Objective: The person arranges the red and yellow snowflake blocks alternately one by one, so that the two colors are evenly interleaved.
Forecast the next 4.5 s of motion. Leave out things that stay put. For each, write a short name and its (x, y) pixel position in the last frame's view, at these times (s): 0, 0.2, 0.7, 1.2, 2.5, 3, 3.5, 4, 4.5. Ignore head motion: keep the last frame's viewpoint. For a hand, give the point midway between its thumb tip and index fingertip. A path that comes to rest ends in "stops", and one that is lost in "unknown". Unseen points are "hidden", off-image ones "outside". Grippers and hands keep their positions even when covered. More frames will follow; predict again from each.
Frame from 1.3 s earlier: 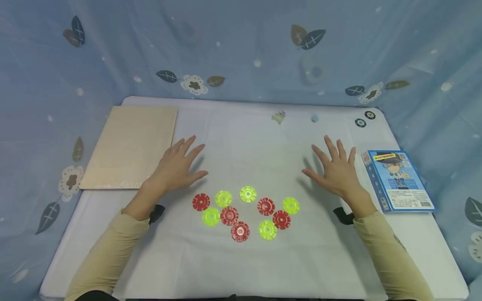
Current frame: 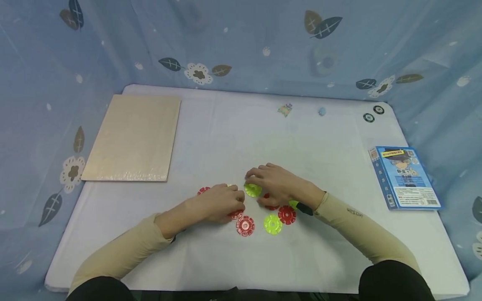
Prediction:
red snowflake block: (236, 215) (238, 214) (237, 218) (238, 212) (222, 148) stops
yellow snowflake block: (253, 190) (253, 191) (252, 193) (254, 193) (250, 195) (251, 195) (251, 152) (238, 144) (237, 144)
left hand: (238, 216) (240, 217) (239, 218) (241, 213) (224, 149) stops
right hand: (253, 194) (252, 195) (252, 197) (251, 197) (251, 199) (254, 198) (251, 156) (239, 146) (237, 145)

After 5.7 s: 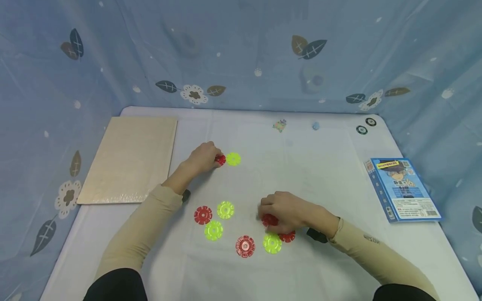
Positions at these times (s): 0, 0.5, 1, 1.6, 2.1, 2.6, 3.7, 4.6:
yellow snowflake block: (272, 243) (272, 247) (270, 250) (269, 225) (262, 174) (251, 162) stops
right hand: (265, 227) (268, 252) (268, 252) (269, 228) (262, 179) (250, 163) (255, 161) (270, 214)

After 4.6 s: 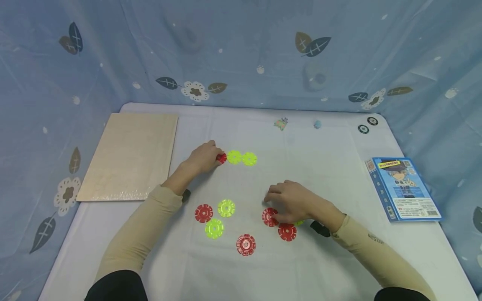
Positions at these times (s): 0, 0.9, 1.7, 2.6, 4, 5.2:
yellow snowflake block: (250, 159) (250, 159) (250, 159) (260, 160) (269, 167) (264, 160)
red snowflake block: (270, 217) (269, 226) (266, 215) (264, 174) (250, 157) (251, 159)
right hand: (271, 213) (269, 228) (267, 219) (266, 177) (251, 160) (264, 163)

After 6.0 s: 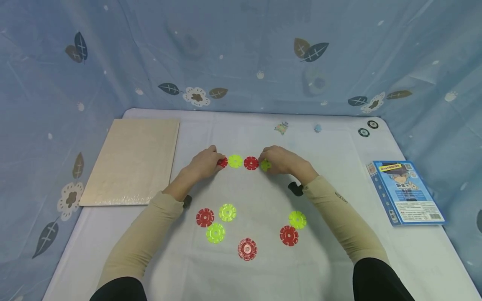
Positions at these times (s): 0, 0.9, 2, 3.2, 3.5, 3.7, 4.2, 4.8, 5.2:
red snowflake block: (289, 236) (289, 236) (288, 235) (281, 238) (281, 227) (286, 208) (285, 174) (282, 164) (281, 164)
right hand: (265, 168) (283, 192) (290, 237) (280, 239) (281, 229) (285, 212) (285, 178) (282, 169) (280, 168)

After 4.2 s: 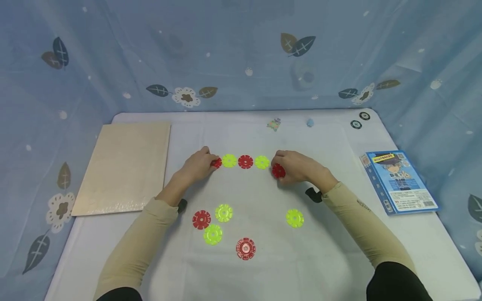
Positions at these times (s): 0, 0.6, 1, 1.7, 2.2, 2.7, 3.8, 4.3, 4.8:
red snowflake block: (279, 171) (275, 161) stops
yellow snowflake block: (294, 218) (294, 218) (294, 218) (294, 218) (294, 221) (292, 225) (293, 172) (290, 162) (290, 163)
right hand: (279, 175) (276, 166) (274, 165) (283, 193) (292, 229) (292, 230) (294, 175) (291, 166) (290, 165)

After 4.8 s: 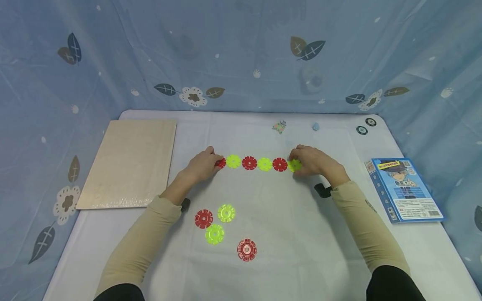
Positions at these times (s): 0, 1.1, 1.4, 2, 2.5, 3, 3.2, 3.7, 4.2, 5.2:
red snowflake block: (247, 250) (247, 250) (247, 250) (245, 255) (247, 253) (264, 228) (275, 213) (307, 178) (312, 166) (309, 167)
right hand: (295, 168) (259, 218) (250, 242) (245, 257) (247, 254) (265, 232) (275, 218) (306, 183) (311, 170) (305, 170)

